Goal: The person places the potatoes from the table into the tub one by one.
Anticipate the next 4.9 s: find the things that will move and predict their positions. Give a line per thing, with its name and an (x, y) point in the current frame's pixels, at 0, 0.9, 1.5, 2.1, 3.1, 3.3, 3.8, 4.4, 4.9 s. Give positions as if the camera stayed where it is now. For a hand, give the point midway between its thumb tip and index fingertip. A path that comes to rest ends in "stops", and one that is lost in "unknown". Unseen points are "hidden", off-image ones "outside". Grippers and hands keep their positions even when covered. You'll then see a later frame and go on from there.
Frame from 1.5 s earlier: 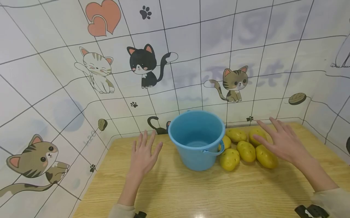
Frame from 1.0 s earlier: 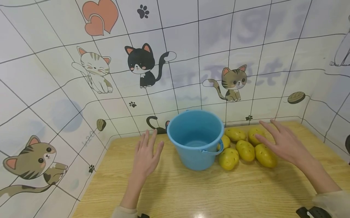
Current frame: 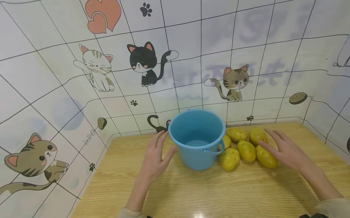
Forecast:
yellow potato: (267, 157) (267, 157) (266, 155) (266, 151) (259, 133) (256, 130) (248, 123) (234, 117) (222, 118)
left hand: (174, 140) (183, 142) (187, 143) (187, 146) stops
right hand: (265, 135) (265, 144) (264, 150) (265, 148) (258, 131) (256, 127) (249, 121) (235, 115) (222, 116)

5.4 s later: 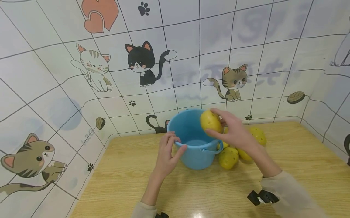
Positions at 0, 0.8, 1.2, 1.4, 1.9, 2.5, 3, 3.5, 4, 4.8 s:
yellow potato: (211, 123) (201, 143) stops
right hand: (211, 121) (213, 123) (220, 122) (222, 121) (232, 119) (241, 118) (249, 120) (255, 123) (257, 128) (257, 134)

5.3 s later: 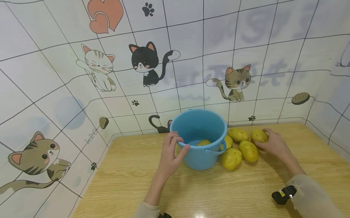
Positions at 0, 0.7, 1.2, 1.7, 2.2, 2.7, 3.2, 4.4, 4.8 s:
yellow potato: (259, 137) (259, 130) (256, 124) (250, 119) (239, 117) (226, 120) (216, 123) (201, 142) (201, 142)
right hand: (262, 136) (261, 128) (259, 123) (253, 117) (242, 117) (230, 120) (219, 124) (226, 124) (232, 124)

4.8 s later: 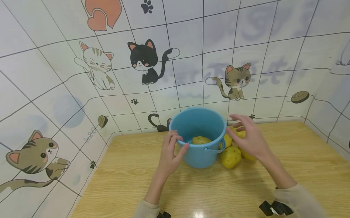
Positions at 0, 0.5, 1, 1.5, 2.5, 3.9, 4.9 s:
yellow potato: (248, 153) (248, 153) (248, 153) (248, 153) (246, 149) (245, 138) (241, 120)
right hand: (231, 123) (238, 126) (243, 129) (246, 136) (246, 147) (245, 136) (241, 119)

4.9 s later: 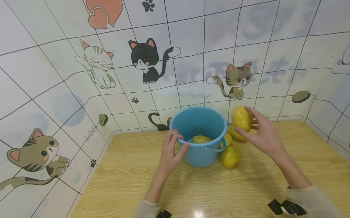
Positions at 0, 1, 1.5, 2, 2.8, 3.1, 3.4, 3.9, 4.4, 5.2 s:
yellow potato: (242, 119) (218, 120) (200, 139) stops
right hand: (242, 118) (218, 119) (216, 123) (220, 123) (230, 125) (233, 127) (234, 132) (236, 139) (235, 147) (231, 154)

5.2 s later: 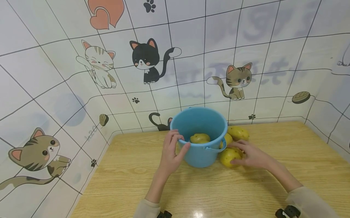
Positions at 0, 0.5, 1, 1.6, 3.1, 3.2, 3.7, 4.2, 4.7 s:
yellow potato: (231, 157) (231, 157) (233, 154) (240, 147) (238, 126) (237, 125) (228, 123) (217, 123) (211, 137)
right hand: (231, 154) (229, 157) (232, 154) (240, 147) (240, 126) (239, 125) (230, 123) (220, 123) (216, 124)

